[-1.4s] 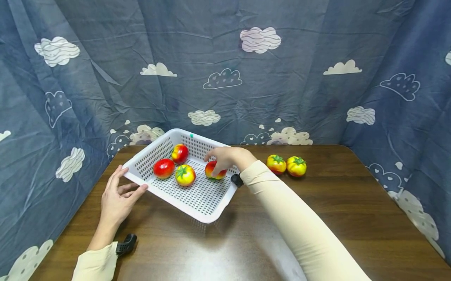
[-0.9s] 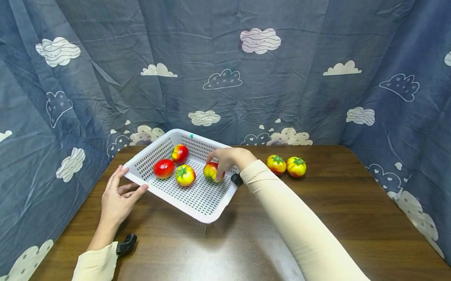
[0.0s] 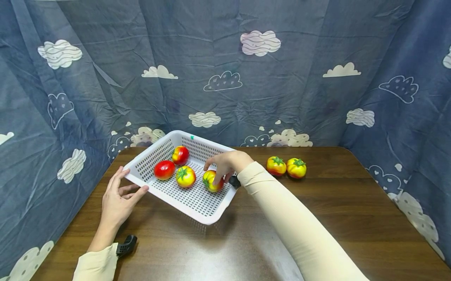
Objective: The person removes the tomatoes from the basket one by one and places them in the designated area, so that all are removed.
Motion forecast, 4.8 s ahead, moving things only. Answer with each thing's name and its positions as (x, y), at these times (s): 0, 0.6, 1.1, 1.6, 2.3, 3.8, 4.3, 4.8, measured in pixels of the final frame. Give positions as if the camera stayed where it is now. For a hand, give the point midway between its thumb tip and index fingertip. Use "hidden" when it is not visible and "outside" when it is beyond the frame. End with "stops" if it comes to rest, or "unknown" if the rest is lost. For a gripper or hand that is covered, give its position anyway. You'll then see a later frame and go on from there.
red and yellow tomato with green stem: (213, 181) (212, 174) (214, 171) (214, 168) (213, 160) (225, 153) (242, 148) (265, 148)
right hand: (216, 178) (216, 172) (220, 167) (222, 164) (224, 158) (237, 152) (254, 147) (277, 147)

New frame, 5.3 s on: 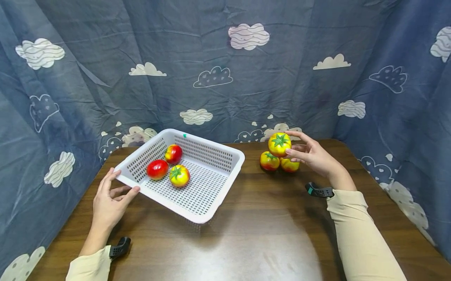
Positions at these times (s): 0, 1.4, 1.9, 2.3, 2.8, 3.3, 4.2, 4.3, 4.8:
red and yellow tomato with green stem: (280, 144) (312, 164) stops
right hand: (292, 142) (323, 161) (320, 164) (320, 164) (321, 164) (323, 164) (326, 160) (326, 158) (320, 148)

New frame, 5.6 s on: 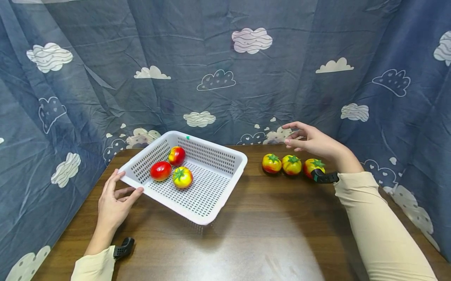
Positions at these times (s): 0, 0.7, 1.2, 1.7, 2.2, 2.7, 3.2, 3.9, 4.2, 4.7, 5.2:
right hand: (288, 135) (252, 136) (233, 141) (217, 147) (202, 154) (195, 163) (193, 170) (192, 177) (190, 176) (188, 179) (188, 179)

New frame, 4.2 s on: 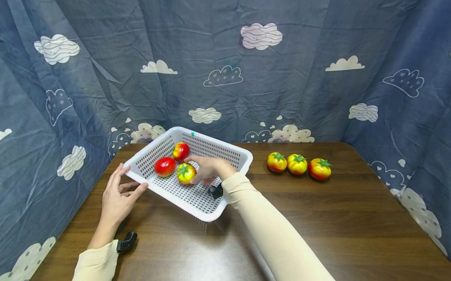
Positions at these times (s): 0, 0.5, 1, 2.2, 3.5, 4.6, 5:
red and yellow tomato with green stem: (186, 174) (185, 176) (185, 177) (186, 173) (201, 172) (216, 170) (219, 170)
right hand: (195, 172) (193, 175) (193, 176) (195, 172) (208, 170) (223, 169) (226, 168)

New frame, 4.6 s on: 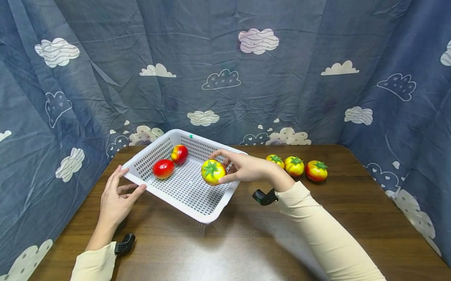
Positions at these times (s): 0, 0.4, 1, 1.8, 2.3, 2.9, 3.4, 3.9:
red and yellow tomato with green stem: (214, 172) (216, 172) (227, 170) (243, 169) (258, 172) (269, 177) (274, 182) (275, 184)
right hand: (221, 170) (224, 170) (236, 170) (252, 168) (267, 172) (277, 177) (282, 180) (283, 182)

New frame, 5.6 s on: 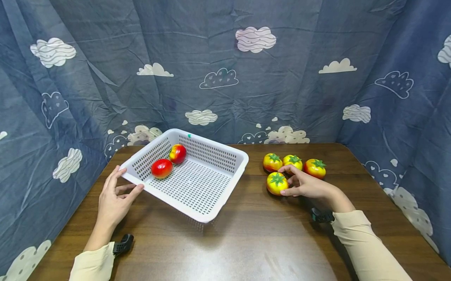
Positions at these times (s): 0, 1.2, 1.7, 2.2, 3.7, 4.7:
right hand: (286, 182) (290, 176) (280, 161) (252, 154) (192, 165) (173, 170)

